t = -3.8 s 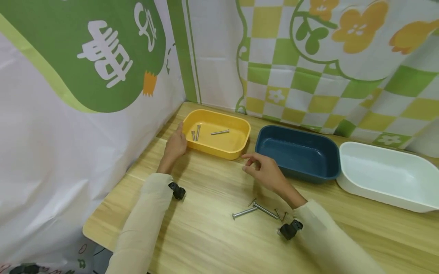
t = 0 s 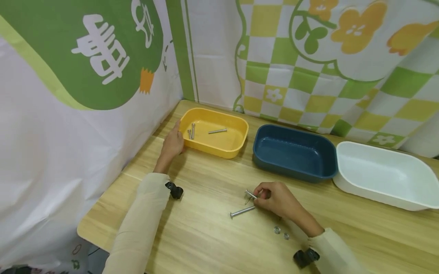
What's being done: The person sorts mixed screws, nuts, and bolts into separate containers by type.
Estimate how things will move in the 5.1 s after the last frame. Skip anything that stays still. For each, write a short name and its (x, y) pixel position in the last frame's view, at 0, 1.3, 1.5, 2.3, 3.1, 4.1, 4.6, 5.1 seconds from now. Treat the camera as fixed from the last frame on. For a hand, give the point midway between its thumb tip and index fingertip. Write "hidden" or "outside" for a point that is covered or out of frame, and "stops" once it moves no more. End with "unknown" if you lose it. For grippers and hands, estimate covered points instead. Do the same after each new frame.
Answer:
long silver bolt: (252, 196) (237, 162) (236, 159) (227, 144) (220, 141) (231, 135) stops
right hand: (257, 198) (242, 165) (240, 161) (231, 146) (224, 144) (229, 140) (238, 144) (254, 159)

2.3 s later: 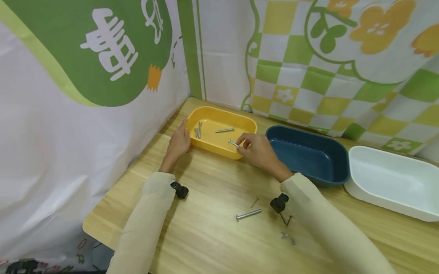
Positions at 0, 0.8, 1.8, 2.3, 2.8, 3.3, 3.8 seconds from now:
long silver bolt: (235, 145) (228, 141) (239, 135) stops
right hand: (239, 147) (232, 144) (238, 140) (246, 145) (263, 161) (273, 172) (277, 185)

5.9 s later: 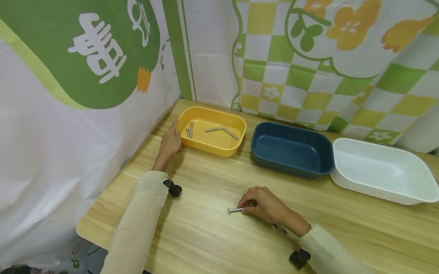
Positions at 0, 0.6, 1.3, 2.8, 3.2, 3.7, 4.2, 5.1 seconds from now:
long silver bolt: (238, 210) (237, 192) (235, 170) (228, 145) (223, 141) (219, 141) hidden hidden
right hand: (242, 209) (242, 192) (240, 171) (232, 145) (228, 142) (224, 142) (225, 139) (263, 161)

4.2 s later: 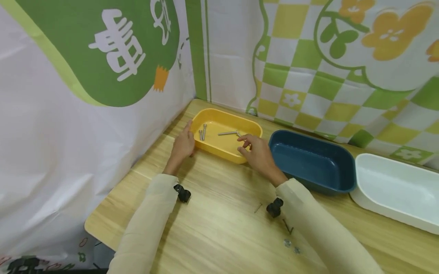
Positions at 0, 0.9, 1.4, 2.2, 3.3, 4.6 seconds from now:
left hand: (195, 125) (192, 123) (215, 133) (250, 152) (269, 153) (275, 149)
right hand: (240, 145) (280, 172) (297, 186) (307, 210) (321, 227) (298, 223)

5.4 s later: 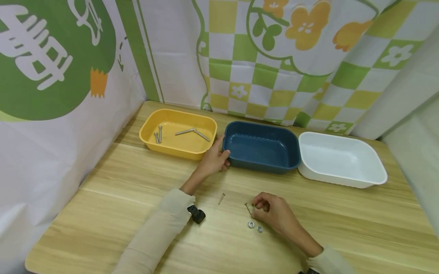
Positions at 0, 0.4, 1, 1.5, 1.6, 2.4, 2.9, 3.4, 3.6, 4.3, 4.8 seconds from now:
small dark screw: (253, 209) (253, 207) (255, 194) (258, 177) (258, 174) (264, 152) (266, 150) hidden hidden hidden hidden
right hand: (255, 209) (254, 209) (257, 198) (260, 180) (261, 177) (265, 154) (267, 150) (266, 151) (267, 151) (273, 153) (276, 163)

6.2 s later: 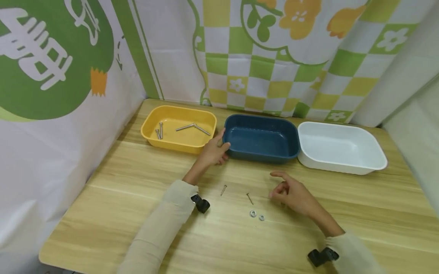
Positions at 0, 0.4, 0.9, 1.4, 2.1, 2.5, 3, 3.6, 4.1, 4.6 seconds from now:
small dark screw: (250, 199) (250, 199) (250, 199) (250, 199) (249, 197) (245, 197) (236, 193) (240, 175) (249, 163) (262, 147)
right hand: (272, 183) (267, 189) (257, 192) (251, 194) (250, 197) (246, 198) (238, 192) (242, 175) (251, 163) (262, 147)

